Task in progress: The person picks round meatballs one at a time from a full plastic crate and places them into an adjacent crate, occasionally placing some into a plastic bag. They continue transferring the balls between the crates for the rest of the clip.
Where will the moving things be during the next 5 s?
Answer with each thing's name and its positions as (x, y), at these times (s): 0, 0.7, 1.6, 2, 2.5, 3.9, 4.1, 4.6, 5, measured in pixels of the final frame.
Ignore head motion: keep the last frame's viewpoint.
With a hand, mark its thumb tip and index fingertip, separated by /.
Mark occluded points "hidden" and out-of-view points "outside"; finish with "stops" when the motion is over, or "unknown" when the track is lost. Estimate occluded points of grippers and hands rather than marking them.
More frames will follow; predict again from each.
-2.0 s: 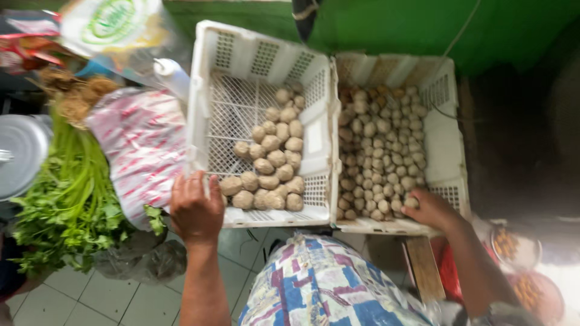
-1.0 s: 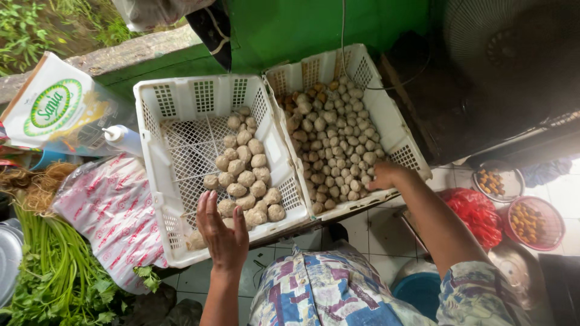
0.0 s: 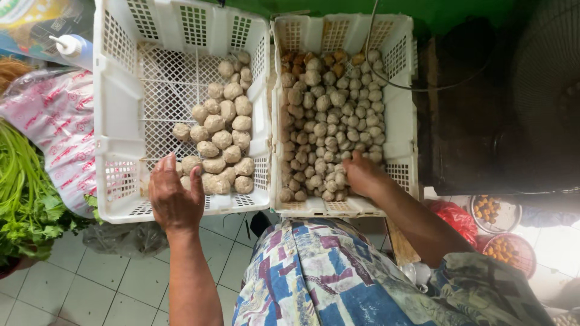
round grey meatball: (326, 145) (312, 130) (226, 92) hidden hidden hidden hidden hidden hidden
round grey meatball: hidden hidden hidden hidden hidden hidden hidden (334, 97) (204, 104)
left hand: (197, 166)/(173, 155) (153, 180)/(140, 157) (175, 172)/(162, 157) (175, 174)/(159, 159) (173, 174)/(157, 159) (180, 176)/(161, 161) (182, 175)/(165, 159) (198, 175)/(182, 157) (190, 172)/(173, 156)
right hand: (356, 176)/(349, 164) (312, 118)/(307, 121) (231, 89)/(235, 75) (330, 92)/(334, 77) (330, 113)/(331, 99) (289, 103)/(296, 76) (295, 106)/(301, 89) (339, 90)/(331, 90) (199, 116)/(200, 90)

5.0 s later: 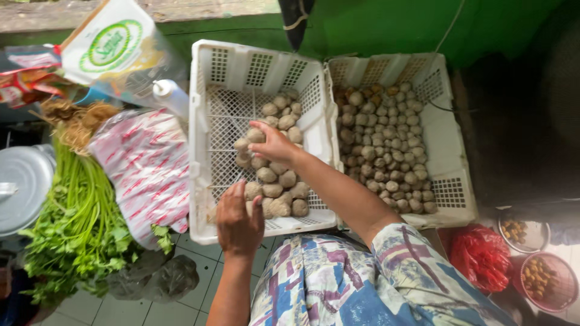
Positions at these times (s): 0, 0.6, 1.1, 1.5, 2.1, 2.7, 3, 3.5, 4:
round grey meatball: hidden hidden hidden (340, 122) (242, 139) stops
round grey meatball: hidden hidden hidden (336, 100) (232, 148) stops
round grey meatball: hidden hidden hidden hidden hidden hidden hidden (351, 108) (230, 114)
round grey meatball: hidden hidden hidden hidden hidden hidden (360, 130) (360, 125) (243, 108)
left hand: (259, 195)/(242, 181) (258, 199)/(234, 185) (259, 197)/(235, 185) (268, 191)/(245, 178) (257, 195)/(240, 181) (253, 199)/(231, 187) (250, 200)/(228, 189) (260, 196)/(237, 184) (261, 194)/(241, 181)
right hand: (253, 147)/(251, 124) (346, 105)/(343, 96) (352, 123)/(345, 115) (336, 104)/(331, 99) (274, 119)/(271, 107) (344, 113)/(343, 101) (361, 128)/(359, 120) (347, 112)/(342, 107) (268, 102)/(268, 85)

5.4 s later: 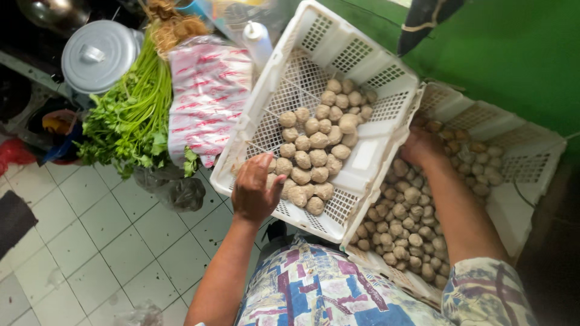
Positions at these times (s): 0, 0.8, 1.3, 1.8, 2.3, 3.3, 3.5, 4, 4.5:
left hand: (286, 174)/(270, 153) (297, 177)/(288, 156) (294, 182)/(288, 160) (289, 182)/(282, 162) (277, 178)/(268, 159) (273, 172)/(261, 154) (281, 176)/(271, 157) (296, 183)/(289, 161) (299, 188)/(293, 167)
right hand: (396, 139)/(400, 128) (338, 114)/(343, 96) (333, 92)/(340, 79) (369, 101)/(372, 101) (332, 104)/(340, 84) (392, 174)/(395, 155) (386, 169)/(388, 149) (407, 179)/(421, 168) (370, 112)/(372, 100)

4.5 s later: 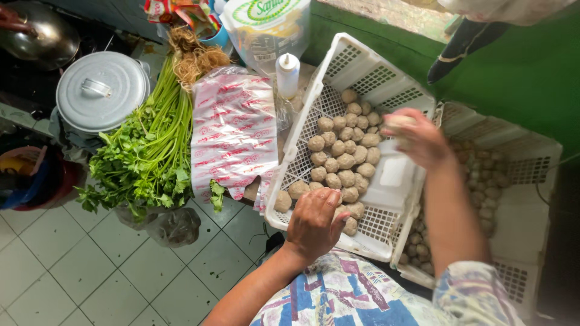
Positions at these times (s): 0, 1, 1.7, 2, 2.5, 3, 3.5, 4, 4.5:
round grey meatball: hidden hidden hidden (444, 170) (303, 173) stops
left hand: (348, 212)/(338, 191) (321, 204)/(307, 185) (313, 211)/(304, 191) (286, 193)/(277, 171) (293, 198)/(284, 174) (293, 201)/(281, 177) (289, 197)/(274, 176) (300, 198)/(287, 178) (305, 200)/(294, 181)
right hand: (393, 131)/(393, 120) (423, 210)/(422, 197) (396, 192)/(385, 179) (424, 177)/(428, 161) (310, 174)/(310, 155) (422, 180)/(419, 164) (385, 186)/(387, 165) (419, 163)/(421, 162) (412, 148)/(420, 141)

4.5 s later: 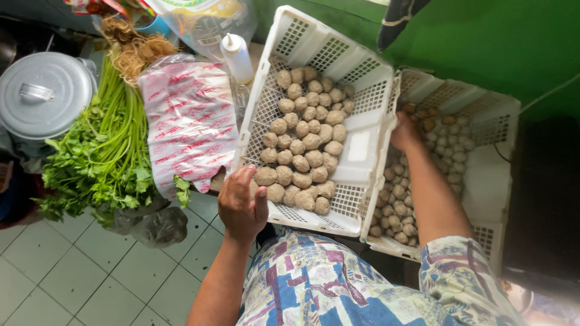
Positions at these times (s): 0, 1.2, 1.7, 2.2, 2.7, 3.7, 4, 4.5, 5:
round grey meatball: hidden hidden hidden hidden hidden hidden hidden (337, 150) (272, 131)
left hand: (264, 184)/(253, 167) (270, 183)/(258, 166) (263, 181)/(249, 166) (253, 181)/(233, 161) (245, 178)/(223, 165) (255, 176)/(235, 162) (261, 172)/(245, 158) (270, 172)/(257, 156) (270, 173)/(257, 156)
right hand: (381, 121)/(390, 113) (279, 105)/(283, 79) (419, 130)/(421, 120) (423, 183)/(427, 169) (365, 163)/(371, 156) (374, 147)/(379, 139) (371, 145)/(377, 142) (341, 119)/(333, 118) (273, 108)/(272, 101)

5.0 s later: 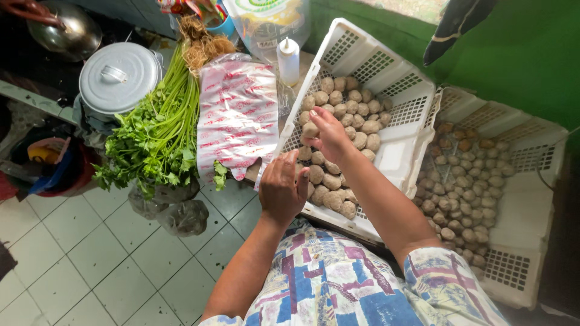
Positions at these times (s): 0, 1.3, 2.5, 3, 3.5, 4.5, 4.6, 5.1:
round grey meatball: (310, 130) (297, 142) (297, 142) (297, 142) (297, 142) hidden hidden hidden
round grey meatball: hidden hidden hidden (397, 202) (377, 197) hidden hidden hidden
left hand: (306, 166)/(295, 150) (284, 164)/(267, 155) (291, 164)/(276, 150) (295, 165)/(280, 151) (279, 175)/(275, 153) (285, 176)/(278, 157) (283, 175)/(275, 157) (272, 171)/(262, 158)
right hand: (313, 111)/(312, 106) (398, 231)/(390, 216) (397, 206)/(390, 194) (398, 211)/(393, 195) (373, 166)/(360, 161) (382, 161)/(385, 148) (433, 167)/(440, 157) (388, 225)/(396, 200)

